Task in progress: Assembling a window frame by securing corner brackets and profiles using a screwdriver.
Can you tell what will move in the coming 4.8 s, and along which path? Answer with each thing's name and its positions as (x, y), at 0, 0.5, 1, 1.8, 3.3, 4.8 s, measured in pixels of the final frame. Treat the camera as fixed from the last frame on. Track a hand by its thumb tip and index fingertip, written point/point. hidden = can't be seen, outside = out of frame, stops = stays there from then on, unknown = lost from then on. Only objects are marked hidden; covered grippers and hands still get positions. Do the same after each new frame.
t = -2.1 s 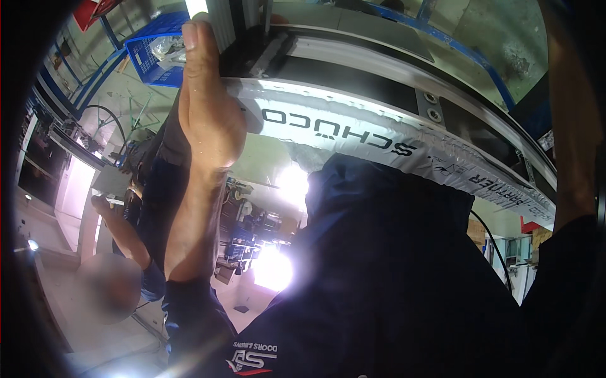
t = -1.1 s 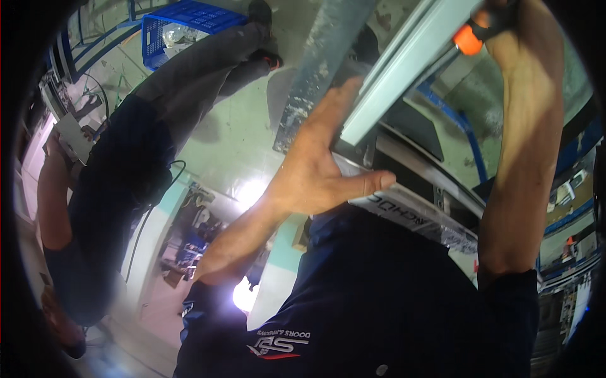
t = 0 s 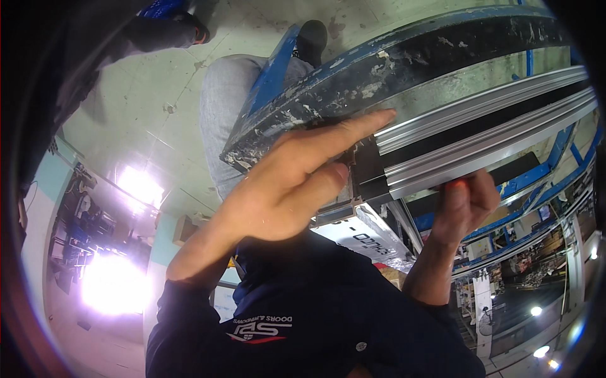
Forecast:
orange and black screwdriver: (458, 184) (411, 214) hidden hidden hidden hidden
right hand: (454, 191)/(443, 174) (366, 210)/(395, 189) (429, 177)/(458, 165) (425, 197)/(470, 154) (429, 196)/(476, 161) (447, 202)/(464, 158)

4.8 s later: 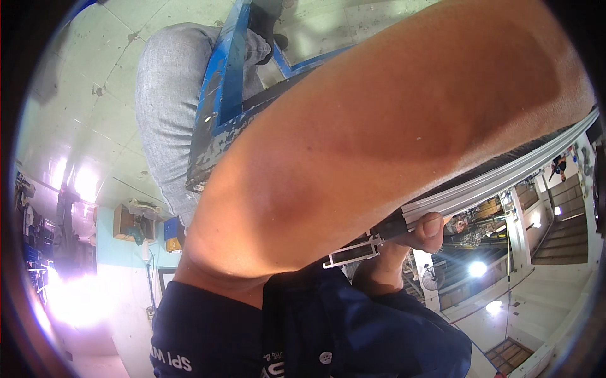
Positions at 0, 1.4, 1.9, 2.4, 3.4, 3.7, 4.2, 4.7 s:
orange and black screwdriver: hidden (432, 216) hidden hidden (167, 90) (183, 33) (146, 21) (166, 9)
left hand: outside (527, 71)/(507, 61) (500, 135)/(528, 130) (359, 167)/(409, 176) (404, 166)/(397, 233) (408, 168)/(382, 248) (379, 188)/(363, 292) (395, 178)/(357, 301)
right hand: (430, 214)/(438, 163) (424, 215)/(418, 193) (456, 226)/(433, 217) (444, 258)/(453, 271) (174, 156)/(178, 144) (171, 78)/(169, 60) (137, 51)/(140, 38) (146, 47)/(151, 33)

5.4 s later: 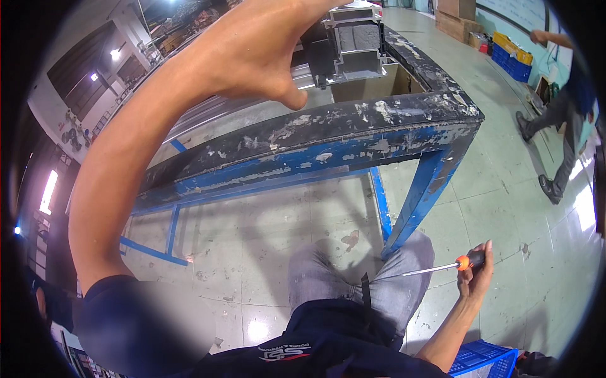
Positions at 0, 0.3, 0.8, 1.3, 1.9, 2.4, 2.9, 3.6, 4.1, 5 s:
orange and black screwdriver: (462, 264) (533, 245) (523, 202) (495, 172) (496, 174) (500, 147) (508, 109) (487, 156) (438, 154) (497, 161)
left hand: (311, 90)/(347, 7) (312, 84)/outside (278, 84)/(306, 24) (324, 73)/outside (314, 77)/(351, 9) (310, 81)/outside (294, 82)/outside (298, 76)/(338, 4) (305, 78)/(333, 1) (301, 84)/(340, 1)
right hand: (491, 244)/(477, 252) (554, 259)/(553, 242) (555, 313)/(563, 260) (551, 278)/(558, 223) (549, 281)/(557, 227) (560, 237)/(555, 187) (582, 156)/(570, 128) (498, 274)/(560, 221) (432, 254)/(479, 244) (508, 236)/(566, 207)

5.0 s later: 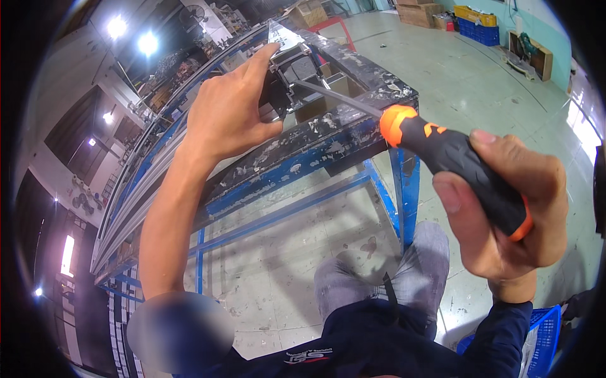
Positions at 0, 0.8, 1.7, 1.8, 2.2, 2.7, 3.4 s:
orange and black screwdriver: (397, 124) (371, 155) (312, 182) (314, 181) (358, 140) (383, 117) (336, 163)
left hand: (271, 119)/(279, 45) (277, 116)/(285, 46) (277, 118)/(281, 46) (277, 119)/(280, 46) (297, 117)/(278, 48) (300, 98)/(263, 53) (293, 108)/(261, 81)
right hand: (444, 181)/(488, 129) (396, 207)/(417, 166) (328, 216)/(298, 176) (324, 215)/(299, 174) (400, 155)/(336, 142) (431, 131)/(445, 177) (343, 182)/(301, 157)

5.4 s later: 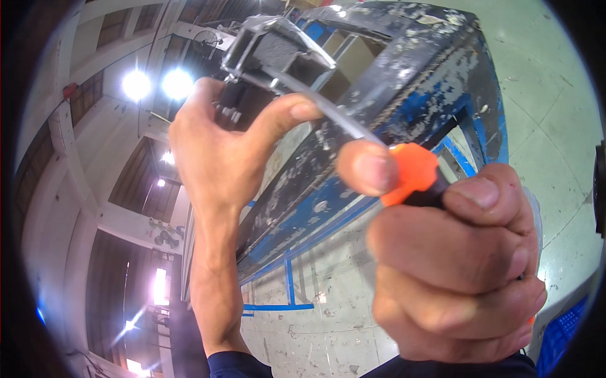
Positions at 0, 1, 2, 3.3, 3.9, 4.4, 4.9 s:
orange and black screwdriver: hidden (400, 184) (383, 192) (412, 175) (466, 216) (472, 198) (413, 218)
left hand: (310, 102)/(247, 100) (312, 105)/(236, 91) (306, 92)/(226, 97) (283, 91)/(259, 89) (311, 105)/(261, 90) (304, 100)/(261, 90) (296, 96)/(260, 88)

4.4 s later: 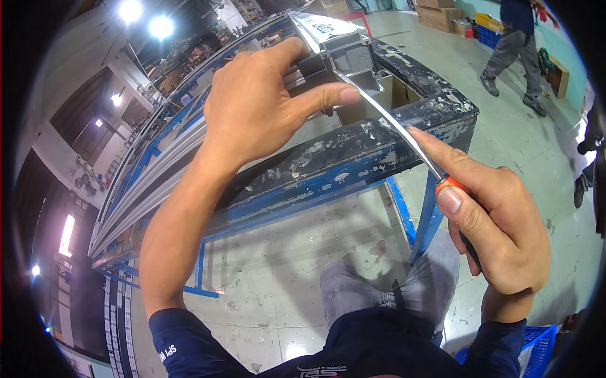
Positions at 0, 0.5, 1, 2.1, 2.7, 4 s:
orange and black screwdriver: (450, 187) (418, 191) (477, 189) (466, 130) (476, 146) (224, 145)
left hand: (345, 98)/(308, 72) (339, 92)/(307, 70) (335, 77)/(306, 70) (309, 92)/(342, 26) (321, 91)/(338, 25) (182, 153)/(205, 148)
right hand: (449, 189)/(422, 138) (416, 189)/(394, 137) (478, 187)/(463, 141) (457, 138)/(447, 97) (469, 136)/(461, 140) (403, 43)/(401, 76)

